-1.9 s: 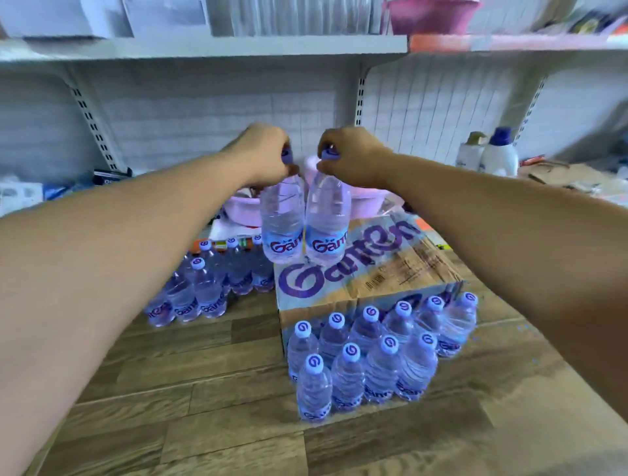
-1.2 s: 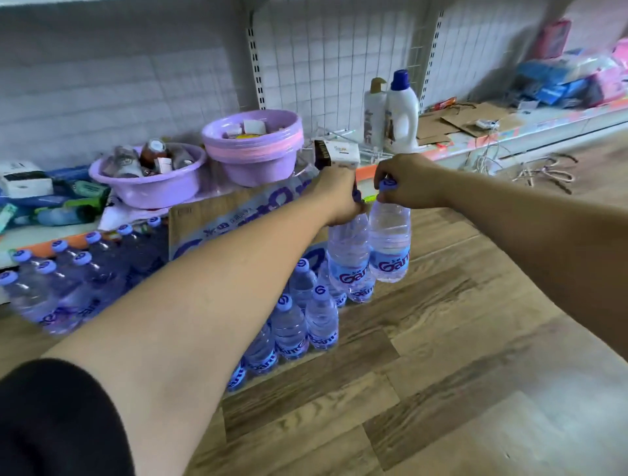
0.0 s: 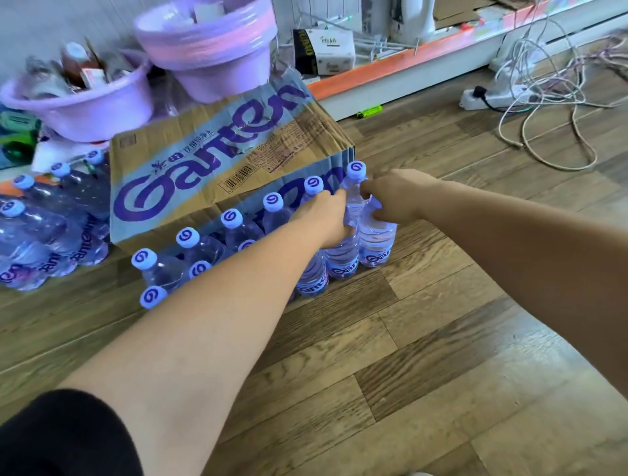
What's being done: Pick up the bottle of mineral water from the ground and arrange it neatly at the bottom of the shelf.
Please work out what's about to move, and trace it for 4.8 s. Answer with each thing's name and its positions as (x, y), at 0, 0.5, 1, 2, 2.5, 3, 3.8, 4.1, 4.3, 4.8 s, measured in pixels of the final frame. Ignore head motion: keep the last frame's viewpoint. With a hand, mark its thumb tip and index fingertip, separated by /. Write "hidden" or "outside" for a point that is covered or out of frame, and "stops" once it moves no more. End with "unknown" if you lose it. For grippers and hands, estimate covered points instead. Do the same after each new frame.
clear Ganten water bottle: (341, 247) (290, 248) stops
clear Ganten water bottle: (376, 234) (346, 233) stops
clear Ganten water bottle: (23, 250) (23, 250) (23, 250) (14, 311) (88, 417) (184, 363) (197, 361) (189, 356) stops
clear Ganten water bottle: (58, 235) (58, 235) (58, 235) (51, 298) (129, 381) (225, 340) stops
left hand: (353, 224)/(337, 204) (148, 179)/(138, 152) outside outside (50, 412)/(44, 396) (162, 360)/(159, 339) (183, 360)/(187, 311) (97, 296)/(86, 288) (28, 270)/(25, 240) outside
right hand: (371, 211)/(366, 193) (172, 176)/(184, 146) outside (9, 279)/(11, 273) (81, 374)/(80, 364) (191, 334)/(187, 316) (174, 333)/(187, 298) (71, 275)/(95, 256) (61, 257)/(63, 229) (59, 224)/(55, 208)

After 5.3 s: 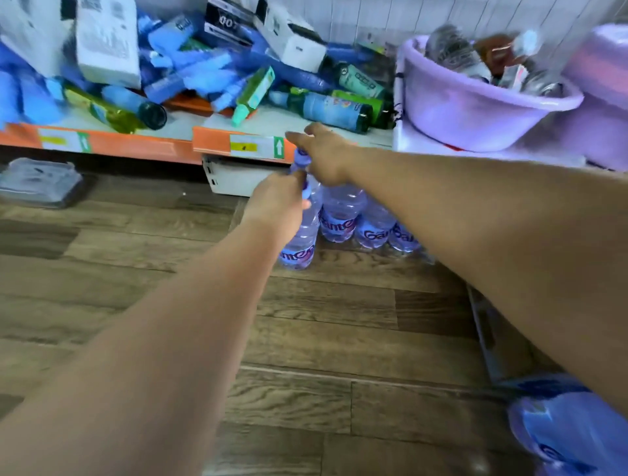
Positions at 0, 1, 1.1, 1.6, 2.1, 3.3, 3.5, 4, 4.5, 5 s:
clear Ganten water bottle: (299, 234) (271, 340) (291, 394) outside hidden outside outside stops
clear Ganten water bottle: (308, 186) (318, 313) (340, 345) outside outside outside outside stops
clear Ganten water bottle: (404, 236) (404, 236) (404, 236) (404, 236) (404, 236) (404, 236) (404, 236) (404, 236) (404, 236) (425, 232)
clear Ganten water bottle: (473, 212) (473, 212) (473, 212) (473, 212) (473, 212) (473, 212) (473, 212) (473, 212) (473, 212) (470, 235)
left hand: (304, 198)/(297, 184) (259, 318)/(258, 290) (286, 369)/(275, 333) unknown
right hand: (316, 168)/(294, 137) (324, 289)/(309, 272) (349, 336)/(331, 303) unknown

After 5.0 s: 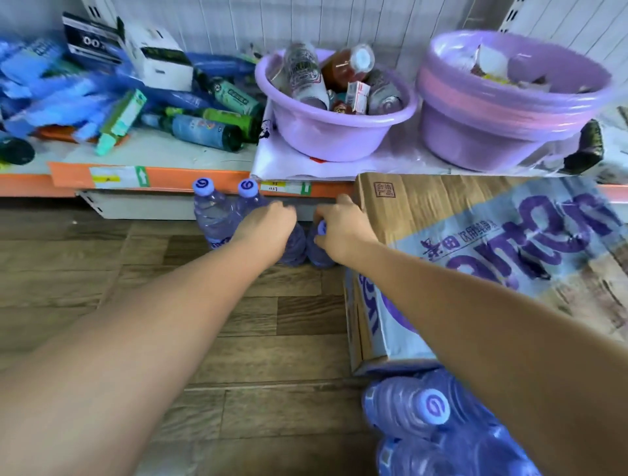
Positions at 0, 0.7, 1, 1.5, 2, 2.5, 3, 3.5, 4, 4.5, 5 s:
clear Ganten water bottle: (291, 243) outside outside hidden outside outside outside outside stops
clear Ganten water bottle: (320, 245) outside hidden hidden outside outside outside outside stops
clear Ganten water bottle: (214, 213) (214, 213) (214, 213) (214, 213) (214, 213) (214, 213) (214, 213) (214, 213) (214, 213) (214, 213) (218, 233)
clear Ganten water bottle: (249, 199) (249, 199) (249, 199) (249, 199) (249, 199) (249, 199) (249, 199) (249, 199) (249, 199) (249, 199) (255, 236)
left hand: (270, 229)/(279, 216) outside/(231, 428) unknown
right hand: (323, 232)/(320, 220) (350, 471)/(370, 469) unknown

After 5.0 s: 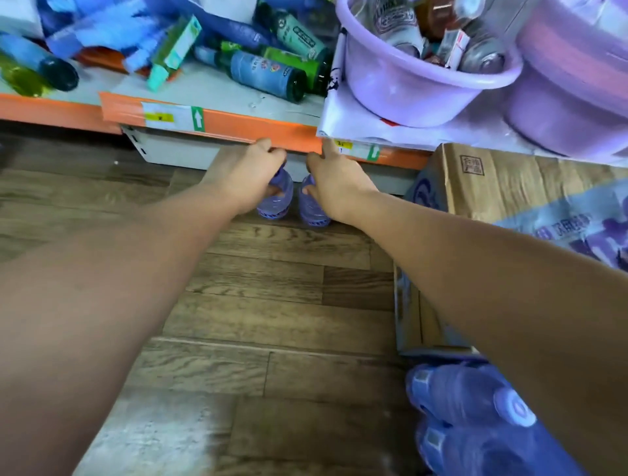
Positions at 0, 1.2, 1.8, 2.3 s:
clear Ganten water bottle: (275, 193) outside outside outside
clear Ganten water bottle: (314, 201) outside outside outside
left hand: (279, 186)/(270, 160) outside outside outside
right hand: (318, 183)/(316, 169) outside outside outside

